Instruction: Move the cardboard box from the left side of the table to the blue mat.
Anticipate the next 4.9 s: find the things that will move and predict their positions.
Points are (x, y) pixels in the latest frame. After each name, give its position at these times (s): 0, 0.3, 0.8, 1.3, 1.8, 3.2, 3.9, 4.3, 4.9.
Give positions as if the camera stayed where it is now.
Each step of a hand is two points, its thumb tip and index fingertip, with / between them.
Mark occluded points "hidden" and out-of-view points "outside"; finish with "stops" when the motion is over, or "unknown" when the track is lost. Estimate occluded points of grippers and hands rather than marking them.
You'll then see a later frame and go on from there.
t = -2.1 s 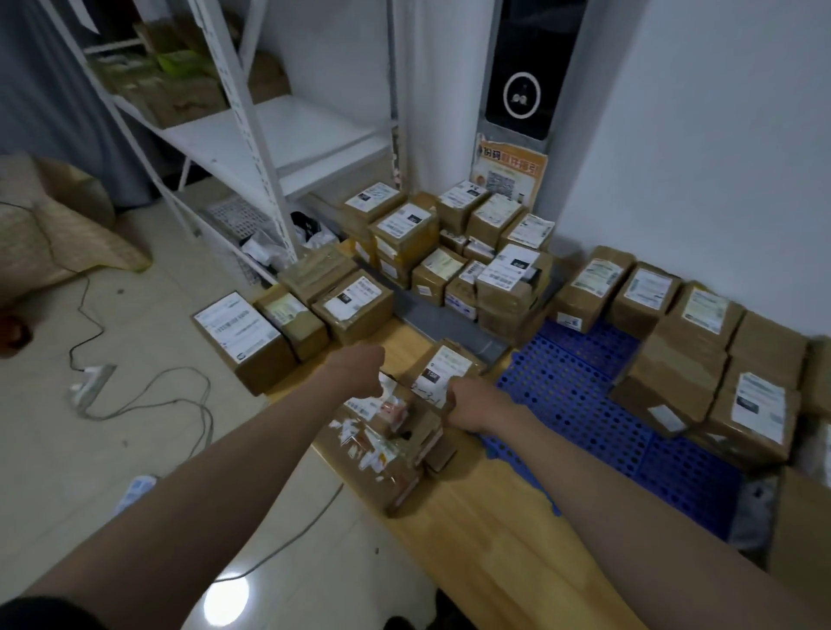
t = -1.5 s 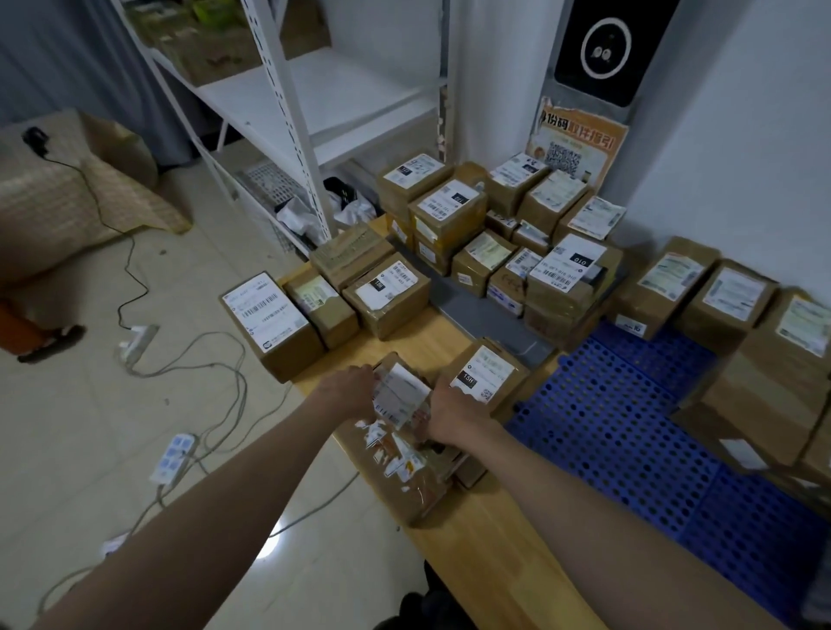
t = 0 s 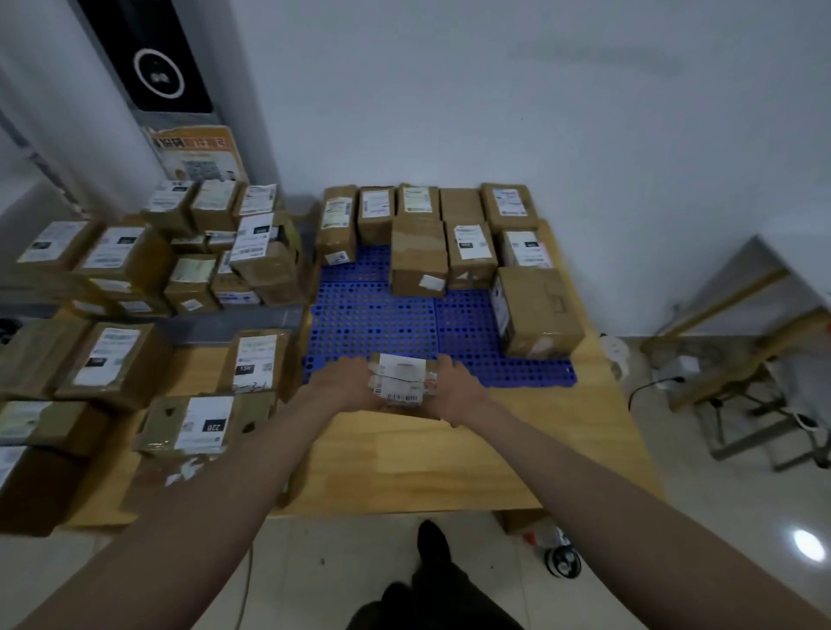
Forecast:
small taped box with white label: (404, 382) (432, 371) (466, 337) (465, 318) (461, 311) (466, 308) (464, 310) (461, 312) (466, 305)
left hand: (392, 400)/(369, 378) (423, 385)/(401, 365) (457, 342)/(443, 331) (458, 324)/(441, 316) (449, 314)/(433, 304) (438, 319)/(440, 303) (445, 284)/(447, 269) (437, 287)/(442, 271) (430, 279)/(438, 255)
right hand: (424, 404)/(437, 364) (457, 393)/(469, 352) (491, 351)/(499, 315) (491, 326)/(499, 302) (474, 312)/(479, 296) (472, 322)/(474, 323) (461, 323)/(459, 320) (460, 324)/(459, 321) (457, 313)/(457, 312)

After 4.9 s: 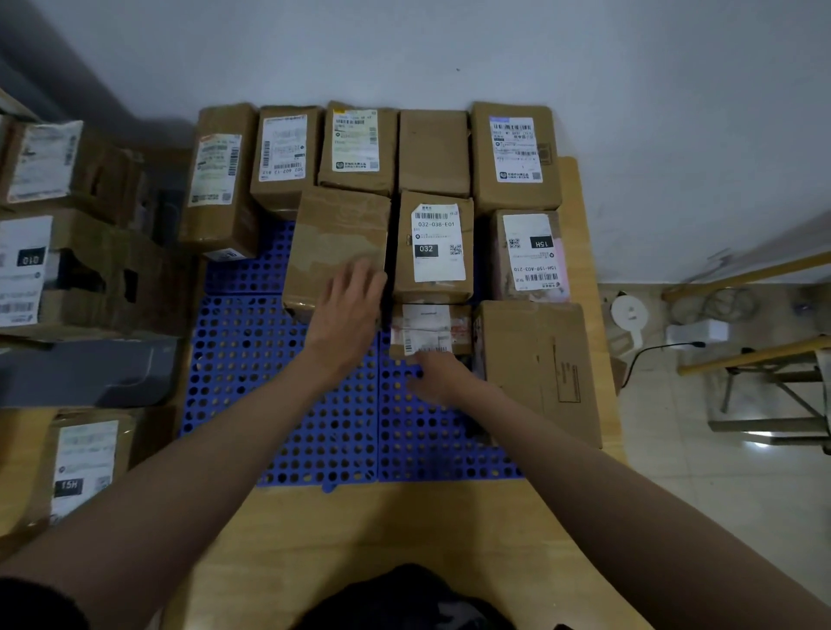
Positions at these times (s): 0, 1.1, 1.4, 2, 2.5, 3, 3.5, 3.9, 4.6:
cardboard box marked 2-3-1: (91, 465) (91, 465) (91, 465) (91, 465) (91, 465) (91, 465) (91, 465) (91, 472) (50, 462)
left hand: (361, 324)/(376, 282) (440, 367)/(439, 336) (494, 442)/(478, 427) (436, 436)/(444, 411) (105, 582)/(99, 560) outside (14, 529)/(15, 514) (57, 507)/(54, 481) outside/(13, 465)
right hand: (405, 380)/(410, 359) (526, 365)/(530, 369) (535, 423)/(549, 371) (483, 414)/(486, 387) (237, 524)/(240, 490) (84, 578)/(108, 560) (117, 537)/(117, 548) (122, 508)/(138, 489) (76, 510)/(89, 498)

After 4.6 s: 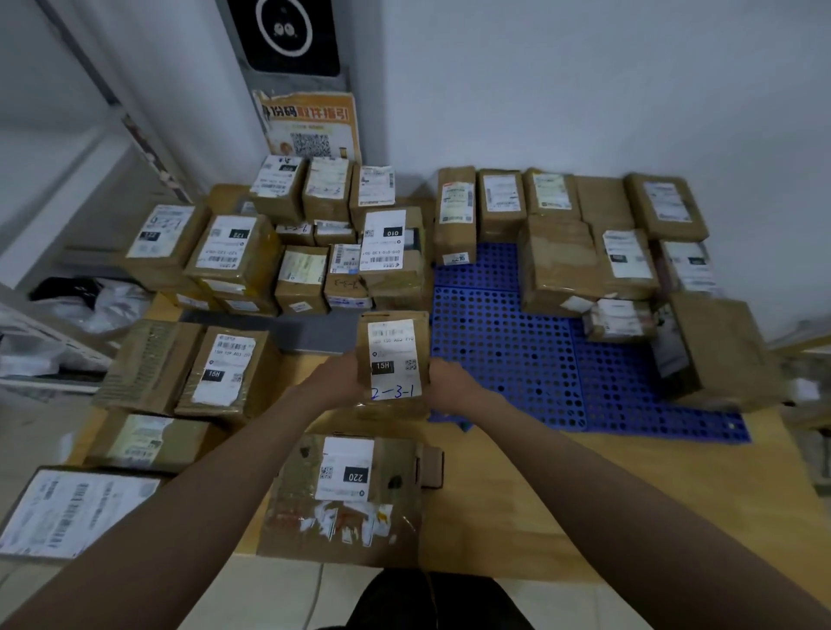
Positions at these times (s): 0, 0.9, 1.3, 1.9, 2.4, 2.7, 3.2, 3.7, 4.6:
cardboard box marked 2-3-1: (393, 362) (498, 350) (481, 314) (461, 286) stops
oblong cardboard box labeled 220: (348, 469) (348, 469) (348, 469) (348, 469) (348, 469) (348, 469) (348, 469) (347, 469) (402, 437)
left hand: (370, 391)/(371, 361) (495, 370)/(488, 350) (473, 333)/(466, 314) (448, 303)/(426, 267) (451, 308)/(434, 277) (451, 337)/(452, 332) (373, 393)/(369, 372) (300, 457)/(288, 449) (371, 449)/(355, 419)
right hand: (426, 390)/(429, 385) (522, 388)/(532, 364) (507, 348)/(512, 324) (486, 309)/(491, 298) (491, 312)/(493, 299) (497, 345)/(493, 332) (450, 408)/(451, 389) (418, 458)/(422, 421) (468, 454)/(467, 421)

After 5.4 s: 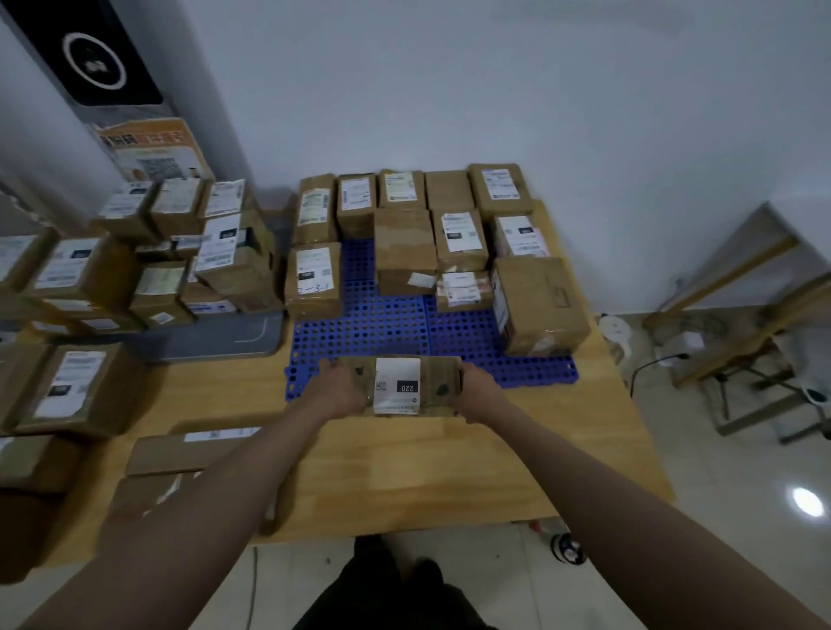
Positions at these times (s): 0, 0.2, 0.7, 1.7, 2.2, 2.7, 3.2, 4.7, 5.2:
oblong cardboard box labeled 220: (400, 386) (420, 373) (433, 338) (447, 320) stops
long narrow cardboard box: (195, 449) (195, 449) (195, 449) (195, 449) (195, 449) (195, 449) (201, 452) (301, 392) (443, 375)
left hand: (355, 405)/(344, 367) (376, 384)/(364, 345) (402, 351)/(386, 314) (417, 337)/(409, 295) (355, 377)/(353, 358) (224, 455)/(219, 418) (149, 479)/(142, 448) (243, 409)/(237, 367) (385, 378)/(371, 372)
right hand: (444, 396)/(456, 371) (464, 383)/(476, 362) (465, 347)/(484, 324) (459, 332)/(465, 327) (419, 374)/(417, 363) (318, 435)/(322, 407) (258, 456)/(282, 432) (352, 419)/(386, 384) (511, 388)/(524, 382)

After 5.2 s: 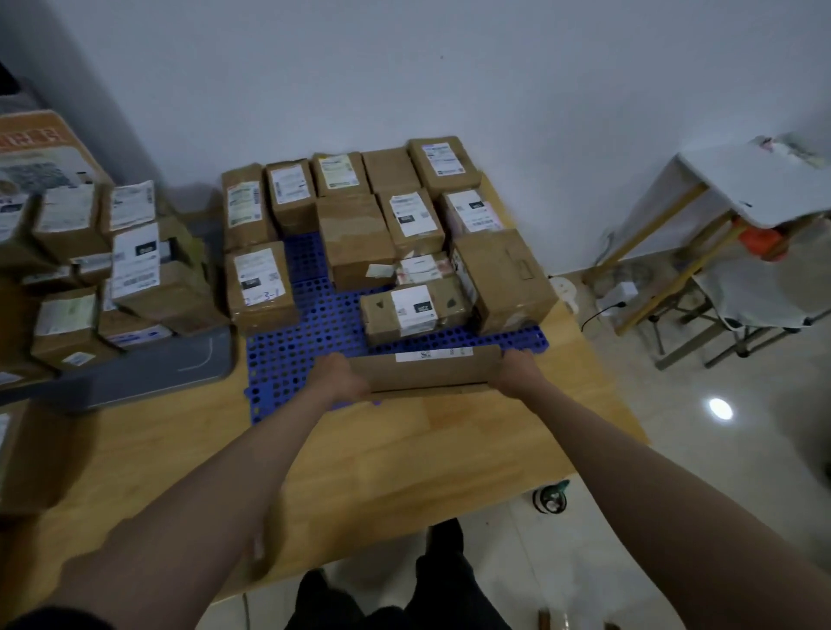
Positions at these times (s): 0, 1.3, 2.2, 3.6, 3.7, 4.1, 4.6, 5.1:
long narrow cardboard box: (426, 370) (488, 336) (489, 337) (420, 344) (420, 342) (421, 351) (410, 347) (421, 343)
left hand: (363, 384)/(349, 381) (452, 359)/(429, 351) (451, 363)/(427, 354) (388, 383)/(348, 347) (387, 383)/(346, 343) (390, 387)/(350, 350) (377, 400)/(346, 359) (383, 397)/(357, 355)
right hand: (493, 370)/(504, 362) (549, 332)/(547, 326) (543, 333)/(550, 323) (480, 343)/(490, 339) (480, 345)/(489, 341) (484, 363)/(493, 358) (467, 368)/(471, 345) (461, 360)/(464, 353)

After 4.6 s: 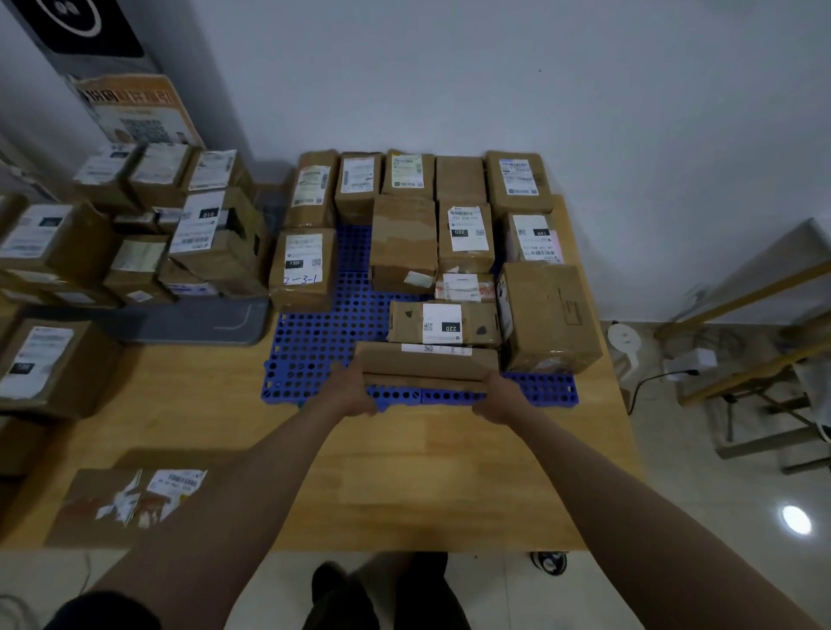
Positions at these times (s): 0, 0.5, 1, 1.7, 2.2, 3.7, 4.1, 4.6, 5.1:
cardboard box with torn labels: (134, 504) (134, 504) (134, 504) (145, 507) (176, 457) (312, 298) (378, 234) (437, 154) (438, 139)
left hand: (376, 410)/(359, 361) (381, 410)/(370, 360) (147, 458)/(152, 415) (89, 555)/(61, 500) (116, 497)/(108, 450) (259, 319)/(231, 273) (333, 258)/(308, 228) (392, 177)/(371, 153) (405, 153)/(384, 136)
right hand: (476, 405)/(488, 380) (471, 395)/(477, 387) (242, 438)/(244, 404) (198, 509)/(237, 449) (235, 457)/(263, 418) (364, 335)/(383, 293) (432, 261)/(446, 246) (488, 182)/(493, 178) (486, 162)/(485, 158)

